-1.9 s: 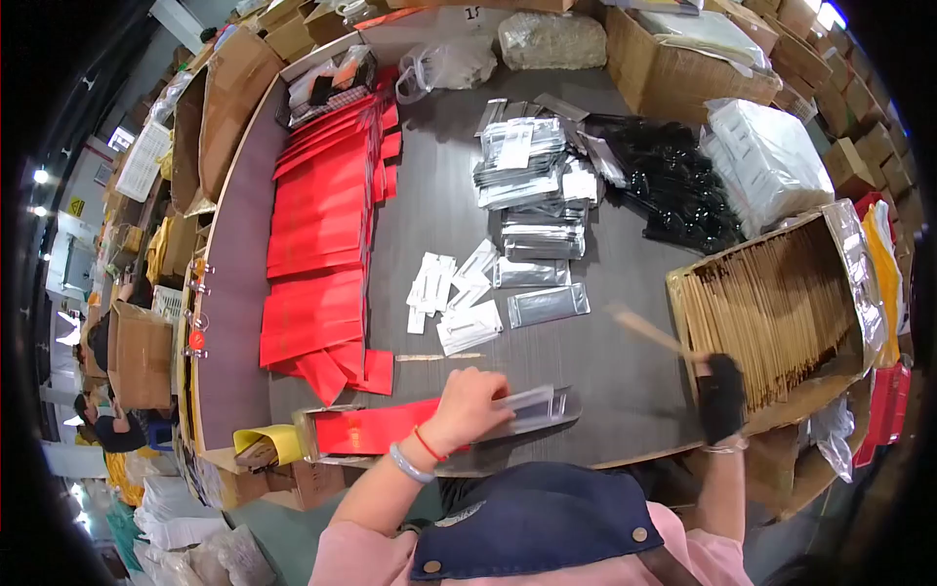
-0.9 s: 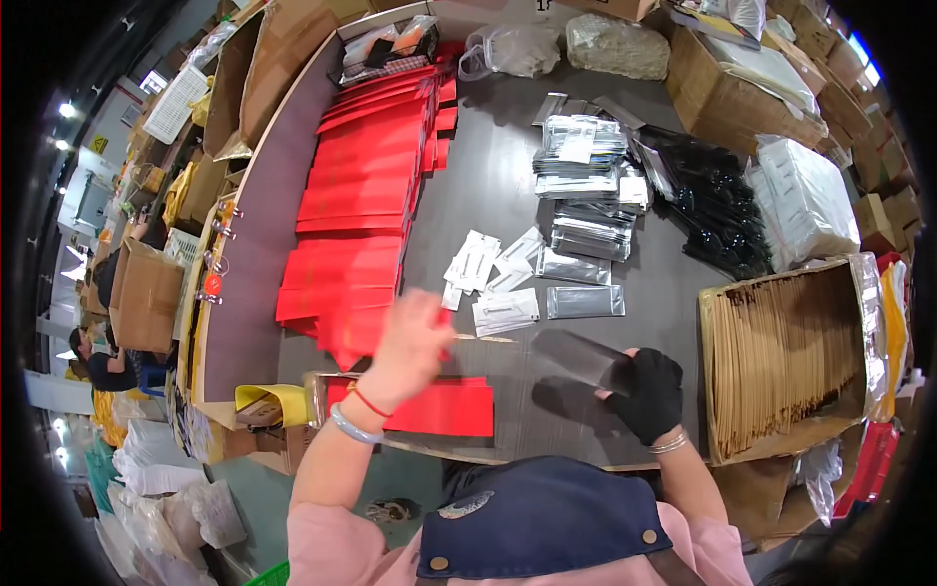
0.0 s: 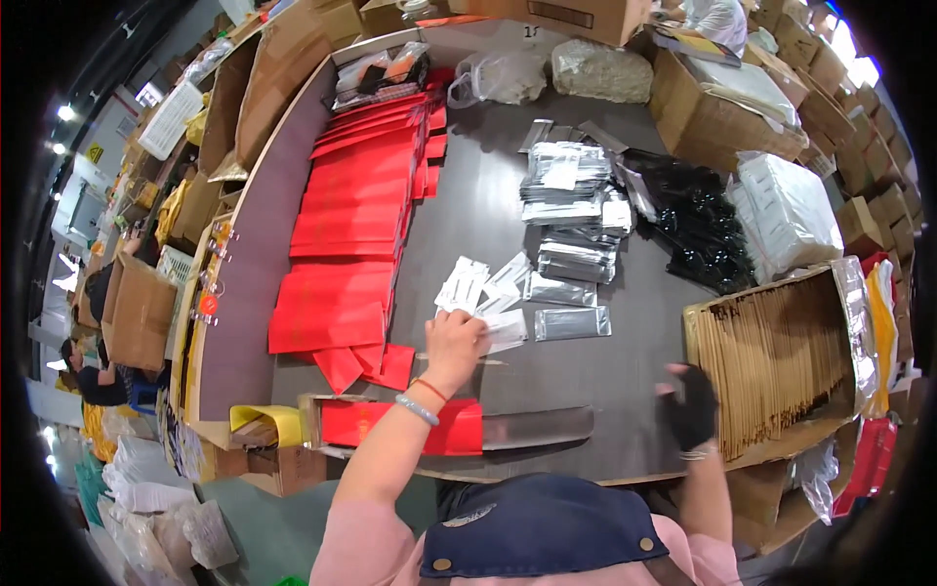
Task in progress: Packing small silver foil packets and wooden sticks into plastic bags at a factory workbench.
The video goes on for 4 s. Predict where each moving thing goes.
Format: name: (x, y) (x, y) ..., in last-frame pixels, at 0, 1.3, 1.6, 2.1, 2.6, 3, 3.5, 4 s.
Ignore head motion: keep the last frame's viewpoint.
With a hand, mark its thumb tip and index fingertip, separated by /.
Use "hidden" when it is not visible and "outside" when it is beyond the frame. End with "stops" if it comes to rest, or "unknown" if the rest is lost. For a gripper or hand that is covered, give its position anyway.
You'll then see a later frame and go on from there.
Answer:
curved metal guide scoop: (534, 428) (534, 428) (582, 401) (589, 367) (565, 412) (558, 423) (534, 421) (534, 421)
red paper sleeve: (384, 425) (406, 423) (414, 420) (340, 310) stops
silver foil packet: (572, 322) (532, 421) hidden hidden hidden hidden hidden hidden
left hand: (486, 342)/(482, 326) (503, 447)/(503, 401) (512, 433)/(516, 390) (476, 380)/(466, 358) (487, 426)/(455, 404) (484, 428)/(459, 418) (494, 361)/(482, 333) (559, 324)/(551, 312)
right hand: (661, 389)/(676, 371) (568, 415)/(568, 403) (524, 433)/(534, 406) (598, 402)/(621, 363) (575, 438)/(591, 396) (570, 449)/(583, 405) (547, 430)/(554, 382) (731, 414)/(739, 408)

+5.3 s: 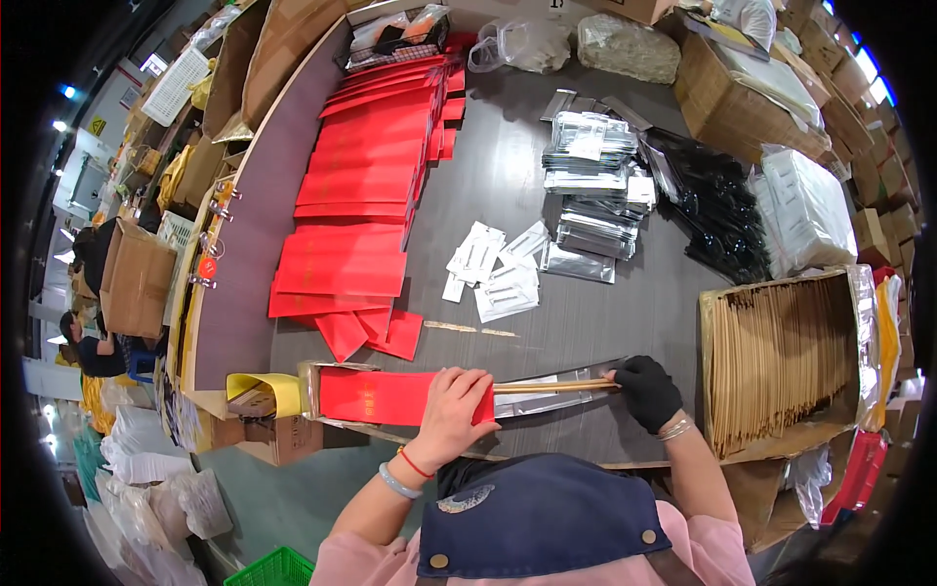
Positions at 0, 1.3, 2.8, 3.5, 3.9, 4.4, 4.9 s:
curved metal guide scoop: (556, 396) (578, 389) (547, 407) stops
red paper sleeve: (401, 397) (340, 253) stops
bunch of silver foil packets: (596, 236) (596, 236) (587, 229) (574, 294) stops
silver foil packet: (577, 264) (577, 264) (562, 260) (557, 360) (565, 370) (565, 353) (564, 349)
small white sachet: hidden hidden (490, 302) (479, 335) (550, 362) (553, 350) (555, 345)
left hand: (493, 426)/(490, 378) (472, 384)/(448, 359) (481, 312)/(480, 304) (454, 346)/(453, 337) (538, 374)/(542, 355) (537, 365)/(544, 342) (540, 360)/(541, 340)
right hand: (619, 383)/(613, 375) (576, 415)/(591, 374) (581, 265)/(599, 218) (590, 320)/(594, 289) (718, 350)/(730, 339) (746, 400)/(753, 394) (762, 390)/(765, 390)

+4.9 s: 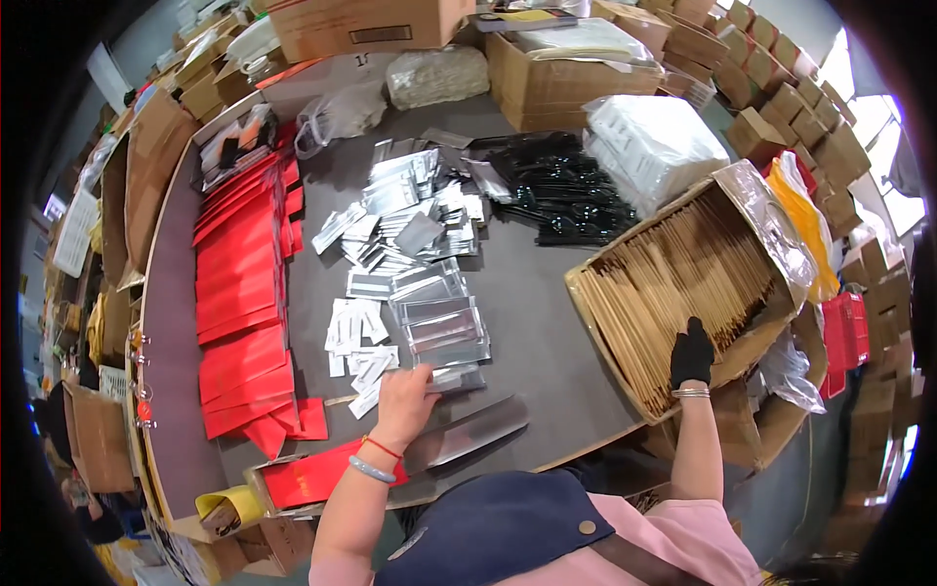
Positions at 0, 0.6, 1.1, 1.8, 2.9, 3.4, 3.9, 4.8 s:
curved metal guide scoop: (466, 435) (466, 435) (471, 412) (466, 428) (450, 426) (450, 426) (450, 426) (445, 420)
red paper sleeve: (325, 473) (326, 475) (339, 471) (249, 422) (249, 422) (249, 422) (249, 422) hidden
red paper sleeve: hidden hidden hidden (317, 475) (319, 474) (319, 474) (331, 471) (239, 394)
silver foil packet: (457, 379) (457, 444) hidden hidden hidden hidden hidden hidden
silver foil packet: hidden hidden hidden hidden (448, 323) (452, 436) (456, 428) hidden
small white sachet: (445, 379) (440, 438) hidden hidden hidden hidden hidden hidden
small white sachet: hidden hidden hidden hidden (441, 329) (441, 433) hidden hidden
left hand: (438, 397)/(430, 380) (414, 476)/(397, 439) (429, 450)/(430, 419) (410, 454)/(364, 432) (432, 348)/(427, 325) (436, 448)/(428, 430) (432, 463)/(414, 420) (414, 453)/(361, 423)
right hand: (680, 327)/(686, 324) (508, 422)/(497, 411) (454, 444)/(451, 406) (489, 448)/(481, 404) (668, 345)/(673, 341) (667, 333)/(663, 322) (489, 412)/(485, 401) (491, 437)/(486, 392)

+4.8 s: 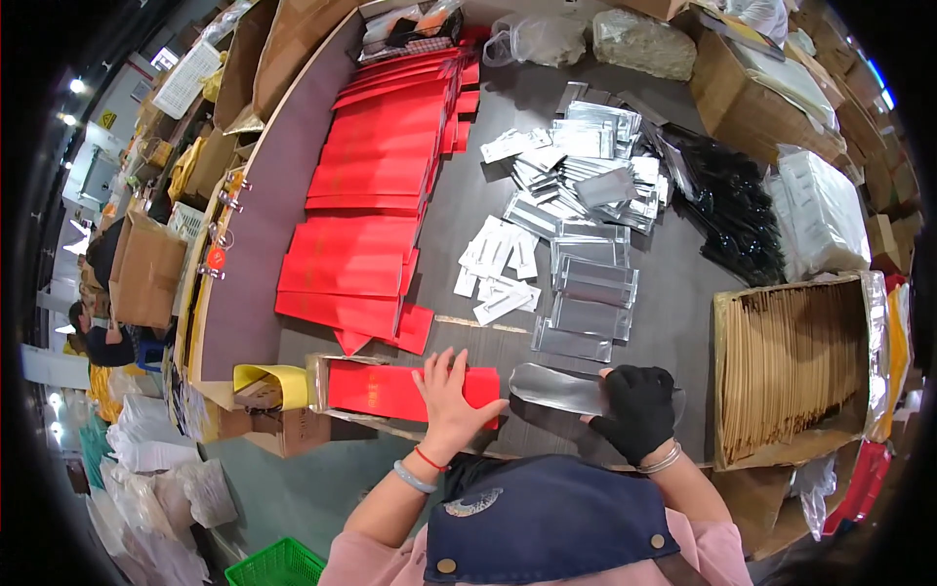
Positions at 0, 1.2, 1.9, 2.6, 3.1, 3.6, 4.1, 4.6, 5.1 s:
curved metal guide scoop: (584, 393) (580, 400) (580, 400) (580, 400) (580, 400) (593, 369) (579, 403) (583, 404) (559, 405)
red paper sleeve: (403, 393) (401, 392) (401, 392) (401, 392) (431, 393) (347, 282) stops
red paper sleeve: hidden hidden hidden hidden hidden (424, 395) (406, 390) (406, 392) (399, 394)
pair of wooden sticks: hidden hidden hidden (581, 369) (560, 388) hidden hidden hidden hidden
silver foil packet: hidden (597, 283) (596, 286) (555, 400) (558, 398) hidden hidden hidden hidden
small white sachet: hidden (587, 277) (570, 337) (549, 398) hidden hidden hidden hidden hidden
left hand: (502, 402)/(462, 351) (570, 290)/(572, 271) (573, 295)/(580, 270) (521, 414)/(526, 387) (526, 415)/(537, 371) (441, 344)/(440, 330) (501, 401)/(469, 364) (499, 404)/(467, 373) (500, 327)/(494, 299)
right hand: (590, 419)/(608, 375) (748, 408)/(757, 401) (759, 401)/(765, 397) (635, 394)/(631, 377) (576, 399)/(578, 386) (602, 408)/(623, 367) (599, 430)/(612, 384) (600, 433)/(614, 388) (683, 358)/(716, 323)

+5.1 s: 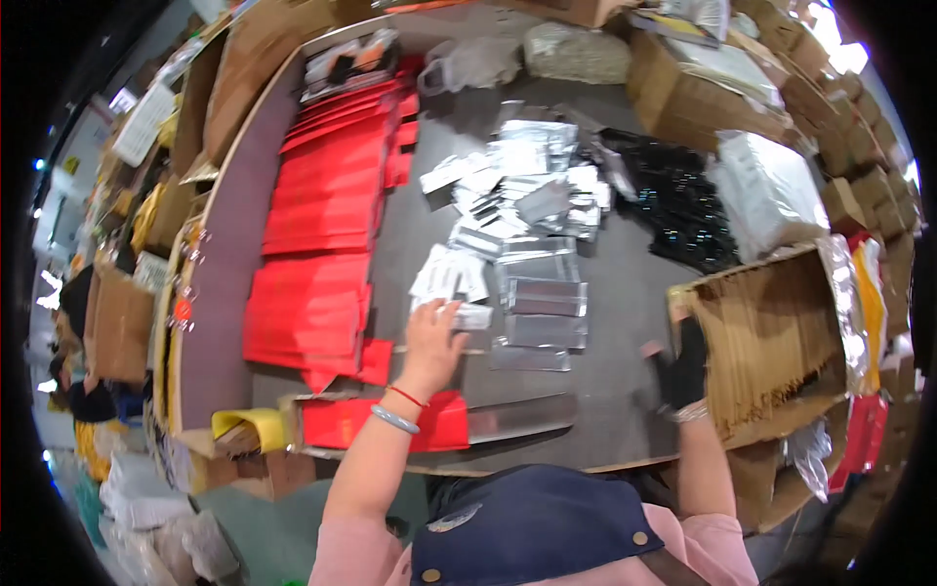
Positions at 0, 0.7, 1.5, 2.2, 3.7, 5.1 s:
curved metal guide scoop: (520, 419) (520, 419) (520, 419) (576, 393) (521, 405) (544, 416)
red paper sleeve: (373, 422) (373, 422) (384, 414) (405, 415) (311, 329) (311, 329)
silver foil packet: (546, 297) (554, 296) (521, 416) hidden hidden hidden
small white sachet: (470, 315) (544, 295) (513, 416) hidden hidden hidden
left hand: (464, 347)/(456, 321) (524, 311)/(529, 293) (483, 433)/(482, 396) (500, 431)/(508, 389) (466, 420)/(433, 380) (412, 304)/(407, 296)
right hand: (650, 356)/(680, 317) (730, 353)/(753, 337) (758, 377)/(759, 365) (525, 420)/(529, 402) (529, 435)/(539, 391) (715, 402)/(721, 403)

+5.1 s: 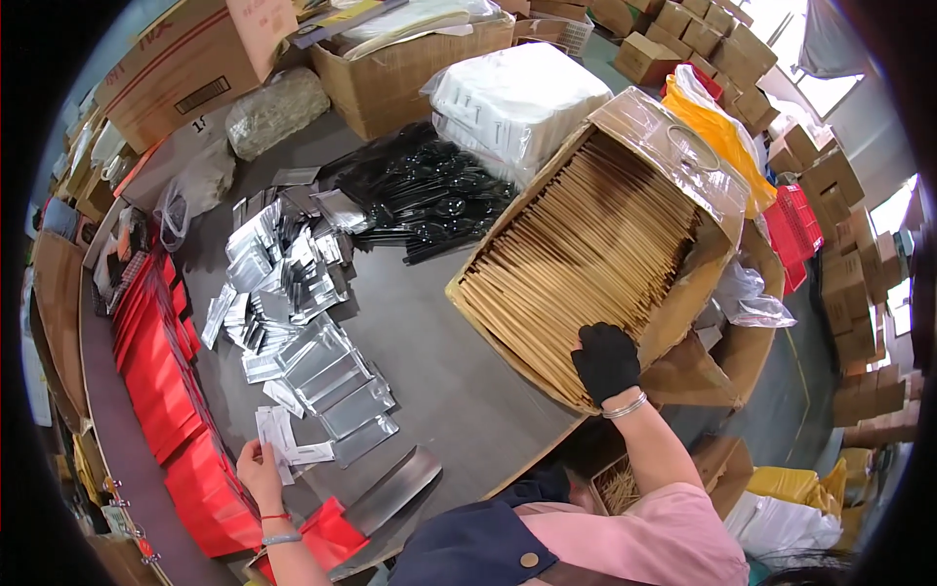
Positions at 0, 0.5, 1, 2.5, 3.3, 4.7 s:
red paper sleeve: (322, 538) (322, 538) (322, 538) (322, 538) (322, 538) (305, 552)
silver foil packet: hidden hidden hidden hidden (338, 376) (394, 492)
small white sachet: (269, 431) (264, 432) (277, 430) (349, 451) (332, 376) (389, 496)
left hand: (267, 447)/(261, 442) (259, 442)/(257, 439) (281, 455)/(276, 450) (339, 468)/(332, 465) (333, 406)/(317, 378) (366, 518)/(348, 505)
right hand: (576, 348)/(583, 344) (661, 474)/(671, 460) (577, 316)/(581, 313) (609, 337)/(614, 333) (618, 367)/(624, 364) (564, 330)/(574, 321)

